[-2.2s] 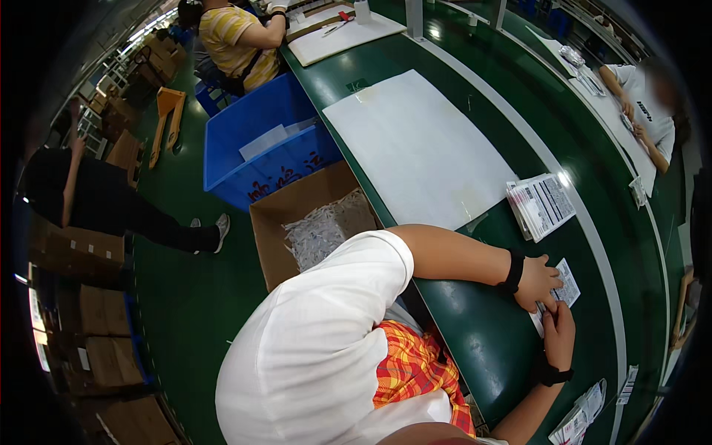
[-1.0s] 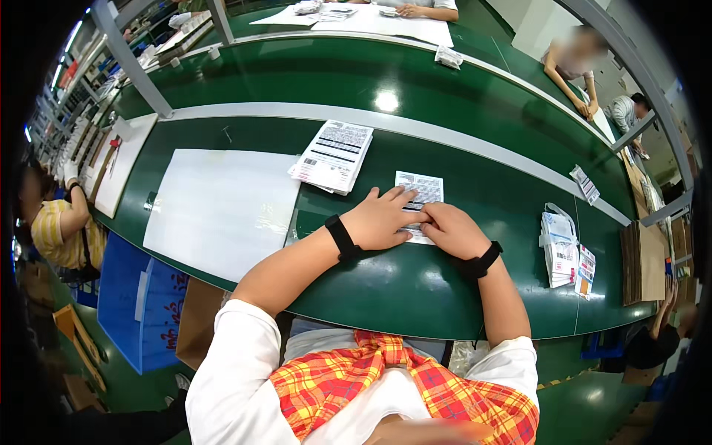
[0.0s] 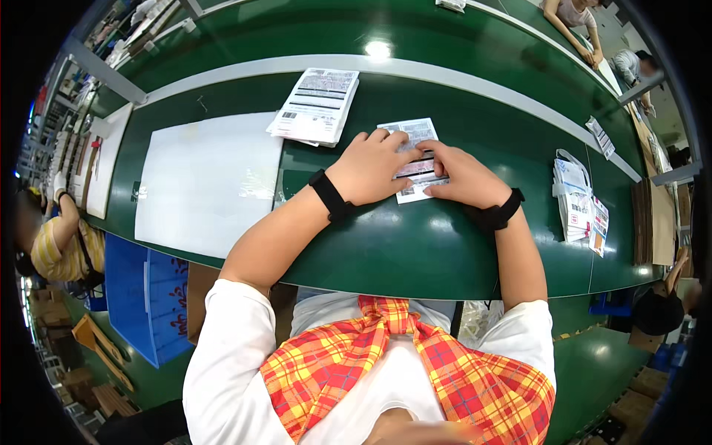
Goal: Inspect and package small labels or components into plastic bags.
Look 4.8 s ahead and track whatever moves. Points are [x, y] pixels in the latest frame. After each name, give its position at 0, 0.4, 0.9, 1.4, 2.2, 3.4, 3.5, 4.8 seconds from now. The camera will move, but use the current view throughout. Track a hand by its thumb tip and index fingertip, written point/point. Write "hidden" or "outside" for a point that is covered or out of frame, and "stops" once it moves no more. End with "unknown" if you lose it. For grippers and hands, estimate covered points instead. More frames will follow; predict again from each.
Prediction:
white printed label packet: [414, 160] [411, 159] [412, 155] [422, 154] [411, 155] [385, 150] [396, 152] [393, 150]
left hand: [405, 184]/[417, 155] [404, 186]/[416, 152] [411, 168]/[416, 150] [415, 167]/[418, 153] [403, 171]/[410, 150] [387, 159]/[409, 137] [383, 157]/[407, 136] [383, 151]/[401, 132]
right hand: [430, 189]/[420, 149] [431, 195]/[419, 147] [427, 190]/[417, 143] [434, 179]/[423, 136] [434, 166]/[425, 135] [420, 165]/[413, 141] [415, 163]/[408, 142] [406, 158]/[397, 135]

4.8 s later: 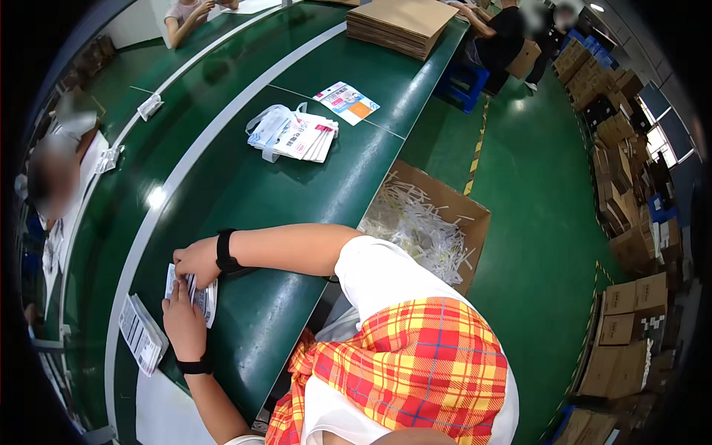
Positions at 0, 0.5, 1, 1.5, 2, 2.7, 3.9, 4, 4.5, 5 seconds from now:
white printed label packet: [192, 294] [190, 296] [200, 288] [198, 287] [202, 287] [199, 280] [200, 287] stops
left hand: [188, 305]/[180, 281] [187, 305]/[179, 282] [202, 300]/[187, 279] [204, 297]/[190, 275] [208, 299]/[195, 277] [209, 291]/[196, 275] [210, 296]/[195, 279] [213, 300]/[194, 276] [207, 297]/[192, 278] [206, 295]/[194, 281]
right hand: [201, 287]/[185, 282] [201, 287]/[184, 282] [213, 277]/[192, 272] [212, 275]/[189, 269] [215, 277]/[192, 269] [215, 270]/[190, 267] [214, 276]/[191, 267] stops

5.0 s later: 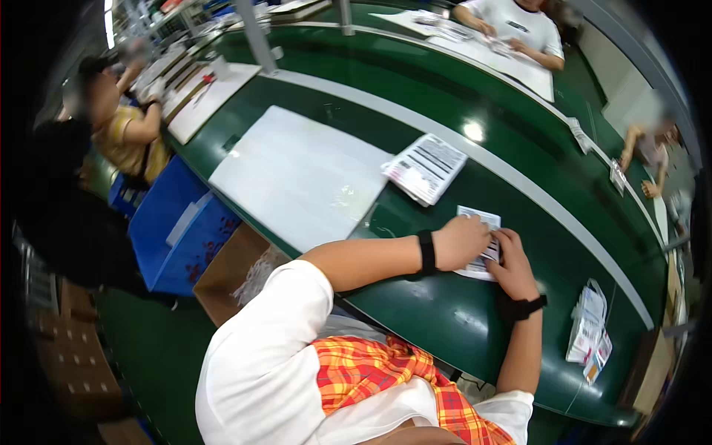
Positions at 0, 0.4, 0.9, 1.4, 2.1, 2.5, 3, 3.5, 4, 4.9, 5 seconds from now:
white printed label packet: [477, 243] [488, 243] [486, 243] [487, 244] [486, 242] [487, 243] [487, 244] [487, 243] [489, 243] stops
left hand: [468, 250]/[481, 237] [480, 254]/[488, 242] [479, 252]/[487, 241] [481, 253]/[488, 242] [482, 251]/[489, 240] [482, 252]/[489, 240] [483, 252]/[489, 241] [483, 252]/[488, 241] stops
right hand: [489, 263]/[493, 234] [502, 264]/[502, 234] [499, 262]/[500, 234] [500, 262]/[502, 234] [501, 262]/[502, 231] [501, 263]/[502, 234] [502, 263]/[502, 233] [501, 262]/[502, 232] [502, 261]/[502, 232] stops

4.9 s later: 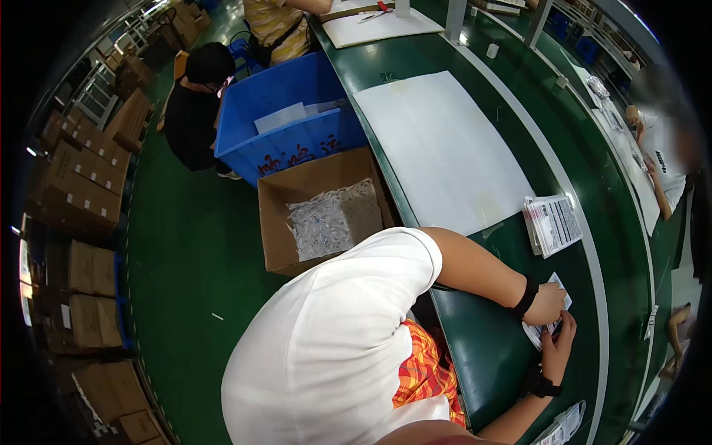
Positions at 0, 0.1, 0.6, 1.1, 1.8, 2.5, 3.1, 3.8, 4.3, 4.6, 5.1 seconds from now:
white printed label packet: [547, 311] [549, 311] [548, 311] [547, 312] [538, 300] [539, 296] [538, 296] [542, 298] [546, 312] stops
left hand: [538, 317]/[544, 310] [540, 318]/[546, 310] [539, 319]/[546, 312] [540, 319]/[545, 312] [532, 294]/[549, 297] [530, 292]/[551, 295] [535, 290]/[552, 293] [534, 290]/[551, 292] [534, 309]/[536, 303] stops
right hand: [547, 332]/[562, 309] [550, 330]/[565, 308] [548, 332]/[563, 308] [548, 333]/[562, 310] [537, 319]/[552, 302] [535, 313]/[549, 298] [535, 310]/[549, 296] [543, 320]/[554, 300] [547, 334]/[556, 313] stops

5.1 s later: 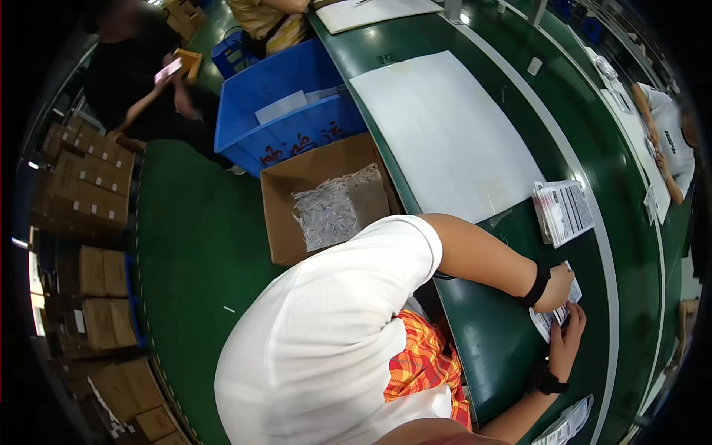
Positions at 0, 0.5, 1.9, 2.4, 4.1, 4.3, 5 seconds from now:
white printed label packet: [555, 301] [552, 300] [553, 300] [549, 294] [545, 280] stops
left hand: [541, 302]/[546, 296] [536, 302]/[549, 291] [540, 299]/[549, 291] [534, 292]/[551, 280] [535, 268]/[558, 264] stops
right hand: [558, 324]/[569, 303] [554, 326]/[567, 303] [553, 325]/[566, 302] [547, 320]/[562, 299] [544, 302]/[558, 286] stops

